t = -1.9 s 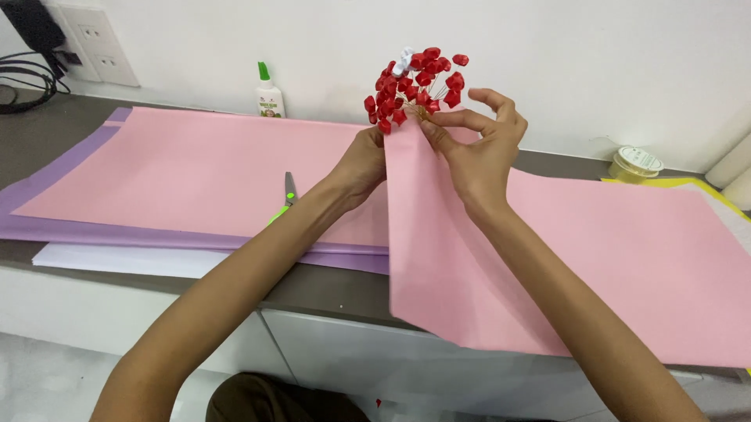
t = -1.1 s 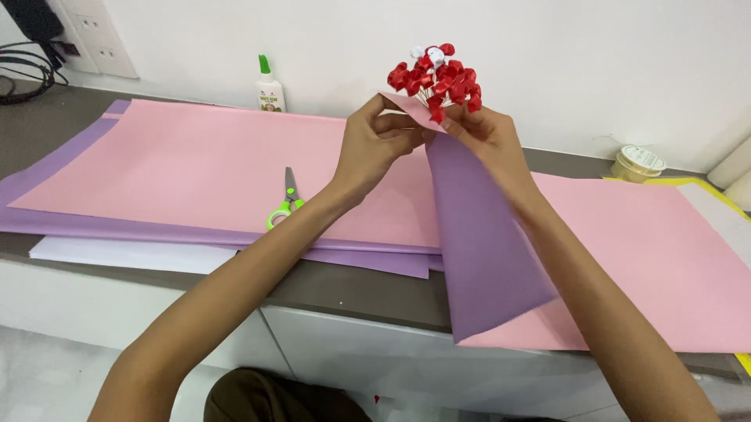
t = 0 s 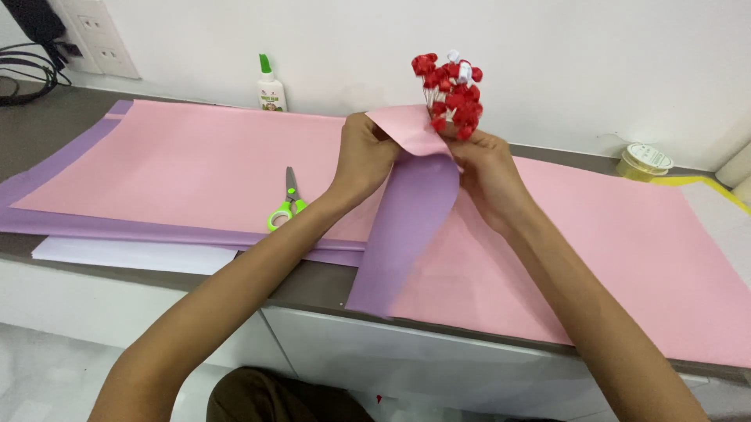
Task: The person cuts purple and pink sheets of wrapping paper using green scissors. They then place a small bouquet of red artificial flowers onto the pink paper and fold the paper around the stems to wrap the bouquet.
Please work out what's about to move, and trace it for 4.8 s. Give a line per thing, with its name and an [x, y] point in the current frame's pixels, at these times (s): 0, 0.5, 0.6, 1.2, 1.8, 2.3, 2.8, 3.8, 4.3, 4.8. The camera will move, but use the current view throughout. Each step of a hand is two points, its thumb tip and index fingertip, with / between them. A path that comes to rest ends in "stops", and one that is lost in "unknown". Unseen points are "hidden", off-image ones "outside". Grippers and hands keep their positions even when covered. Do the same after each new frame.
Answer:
bouquet of red artificial flowers: [449, 95] [444, 93] [446, 100] [440, 100] [435, 94] [459, 84] [452, 78] [465, 80] [458, 82] [473, 82]
pink wrapping paper sheet with purple back: [546, 252] [550, 256] [551, 256] [538, 251] [521, 259] [516, 256] [539, 269] [526, 262] [522, 262] [547, 267]
left hand: [412, 133]/[412, 129] [416, 128]/[419, 113] [418, 141]/[424, 128] [411, 97]/[428, 99] [389, 125]/[405, 108] [366, 93]/[404, 96] [424, 136]/[435, 115] [388, 74]/[414, 84] [380, 70]/[426, 79] [409, 120]/[427, 95]
right hand: [437, 136]/[426, 130] [449, 137]/[428, 127] [437, 136]/[429, 127] [441, 132]/[445, 119] [427, 135]/[437, 122] [439, 120]/[447, 113] [432, 116]/[441, 107] [444, 112]/[449, 103] [441, 114]/[444, 102] [466, 122]/[470, 105]

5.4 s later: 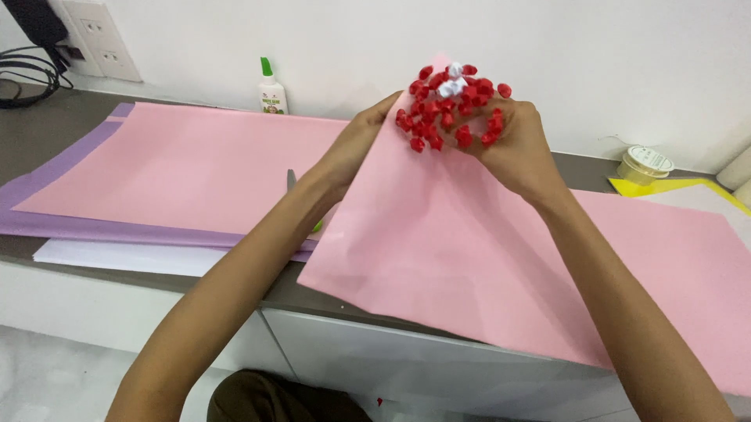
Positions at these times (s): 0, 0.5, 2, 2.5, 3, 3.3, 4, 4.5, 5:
bouquet of red artificial flowers: [449, 108] [449, 129] [462, 107] [344, 145] [352, 147] stops
pink wrapping paper sheet with purple back: [534, 265] [538, 260] [550, 278] [558, 274] [600, 266] [600, 265] [630, 272] [621, 269] [621, 261]
left hand: [417, 132]/[431, 101] [397, 115]/[417, 89] [439, 150]/[442, 141] [325, 173]/[327, 177] [328, 221]/[370, 171] [400, 221]/[394, 172] [430, 174]/[404, 196] [413, 185]/[414, 182] [423, 183]/[414, 173]
right hand: [444, 141]/[446, 129] [440, 149]/[464, 120] [436, 157]/[432, 143] [455, 354]/[448, 282] [557, 293]/[556, 310] [547, 319]/[548, 338] [521, 213]/[524, 212] [532, 213]/[540, 204] [543, 194]/[551, 189]

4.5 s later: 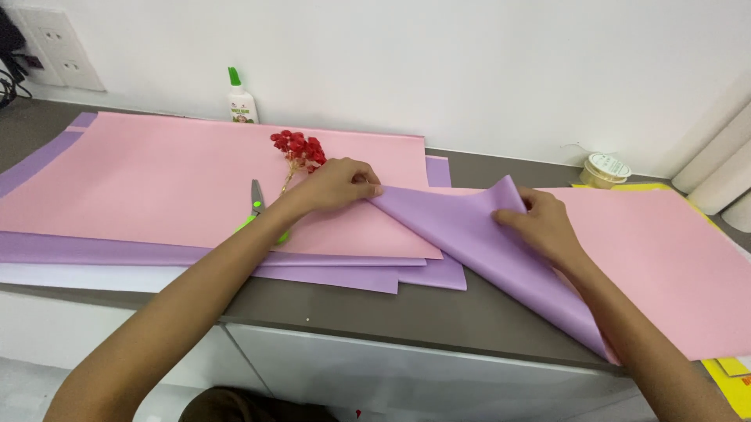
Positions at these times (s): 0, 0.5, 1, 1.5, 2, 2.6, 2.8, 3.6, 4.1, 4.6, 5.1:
pink wrapping paper sheet with purple back: [575, 270] [574, 262] [575, 261] [575, 261] [578, 261] [577, 262] [577, 262] [562, 267] [522, 269] [539, 276] [535, 288]
left hand: [377, 192]/[379, 189] [385, 190]/[378, 181] [384, 193]/[378, 184] [383, 193]/[377, 186] [384, 194]/[378, 186] [383, 194]/[377, 186] [384, 194]/[377, 186] [358, 196]/[371, 200] [350, 140]/[363, 132] [358, 199]/[358, 175] [358, 185]/[368, 144]
right hand: [492, 218]/[500, 209] [501, 199]/[510, 195] [497, 196]/[508, 196] [498, 196]/[507, 196] [498, 199]/[506, 197] [499, 198]/[507, 196] [498, 198]/[507, 196] [445, 222]/[432, 240] [505, 277]/[495, 238] [463, 273]/[484, 240] [477, 246]/[471, 215]

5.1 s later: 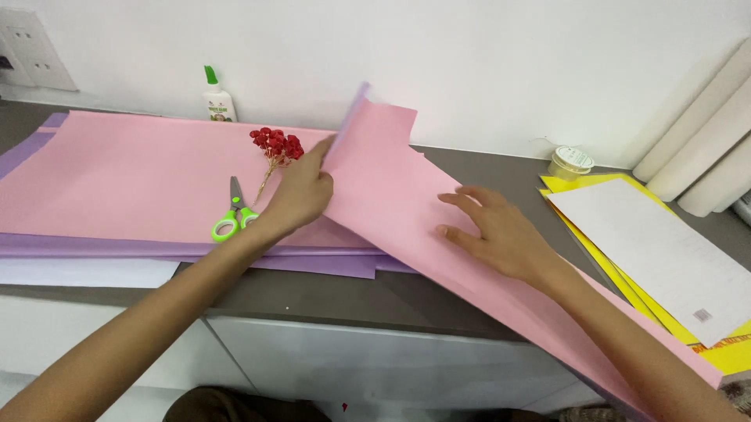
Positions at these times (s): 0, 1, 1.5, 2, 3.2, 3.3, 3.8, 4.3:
pink wrapping paper sheet with purple back: [499, 270] [500, 307] [486, 286] [497, 288] [493, 323] [493, 324] [500, 322] [489, 288]
left hand: [329, 176]/[339, 138] [404, 229]/[420, 201] [326, 149]/[326, 136] [362, 192]/[365, 114] [422, 256]/[439, 246] [424, 225]/[432, 233] [411, 281]/[423, 214] [351, 181]/[351, 188]
right hand: [444, 232]/[439, 203] [460, 245]/[466, 216] [473, 240]/[498, 202] [491, 232]/[510, 196] [488, 245]/[484, 225] [487, 245]/[483, 226] [483, 233]/[478, 220] [473, 351]/[468, 306]

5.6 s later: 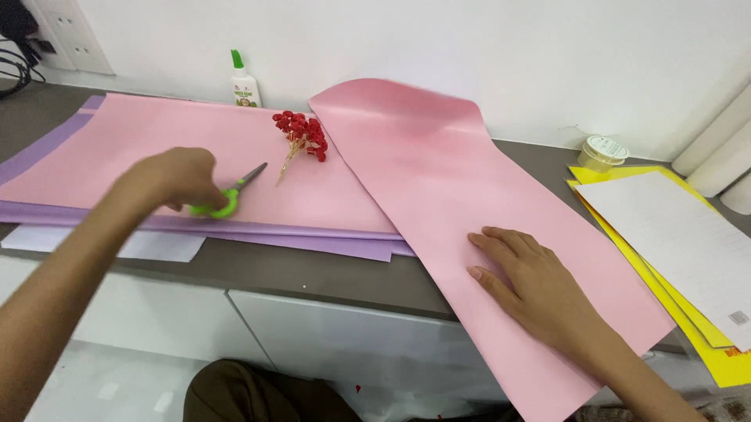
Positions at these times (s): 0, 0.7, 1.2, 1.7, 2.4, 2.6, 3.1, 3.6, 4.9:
bouquet of red artificial flowers: [299, 138] [299, 138] [299, 138] [299, 138] [299, 138] [299, 138] [298, 138] [286, 50] [361, 107]
pink wrapping paper sheet with purple back: [487, 240] [490, 234] [490, 234] [490, 234] [507, 254] [499, 251] [489, 264] [479, 262] [436, 288]
green-handled scissors: [232, 190] [355, 226] [376, 259] [398, 270] [241, 146] [233, 162] [245, 175] stops
left hand: [222, 205]/[200, 198] [347, 257]/[342, 270] [370, 267]/[346, 287] [391, 287]/[370, 304] [228, 171]/[219, 186] [213, 181]/[203, 187] [284, 177]/[270, 179] [292, 123]/[289, 127] [348, 153]/[355, 157]
right hand: [478, 272]/[473, 238] [481, 272]/[475, 238] [488, 269]/[481, 236] [486, 265]/[482, 239] [528, 321]/[516, 281] [523, 296]/[505, 271] [456, 167]/[480, 151] [457, 177]/[475, 166] [390, 194]/[405, 188]

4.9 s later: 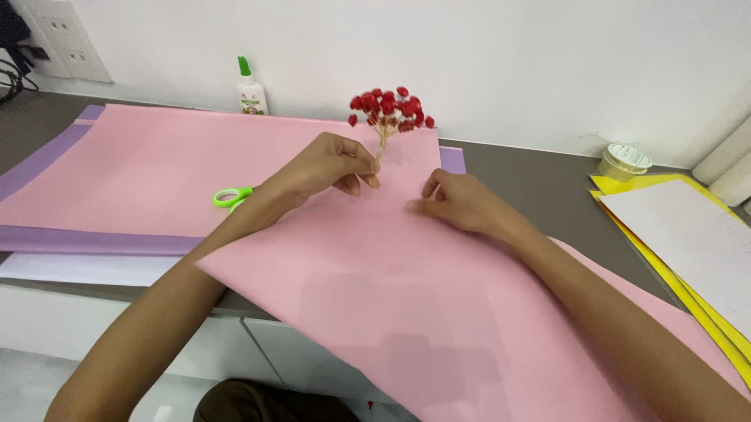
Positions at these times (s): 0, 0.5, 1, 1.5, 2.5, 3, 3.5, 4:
bouquet of red artificial flowers: [388, 118] [408, 121] [431, 138] [435, 135] [458, 129] [450, 132] [465, 141] [463, 134]
left hand: [372, 167]/[378, 171] [385, 176]/[391, 178] [354, 166]/[351, 171] [392, 193]/[397, 199] [393, 170]/[402, 177] [404, 175]/[407, 175] [401, 171]/[404, 171] [408, 169]/[407, 166]
right hand: [415, 209]/[428, 201] [401, 177]/[395, 169] [409, 163]/[410, 173] [405, 167]/[414, 170] [416, 153]/[423, 160] [419, 155]/[422, 166] [419, 155]/[426, 168] [421, 148]/[427, 164]

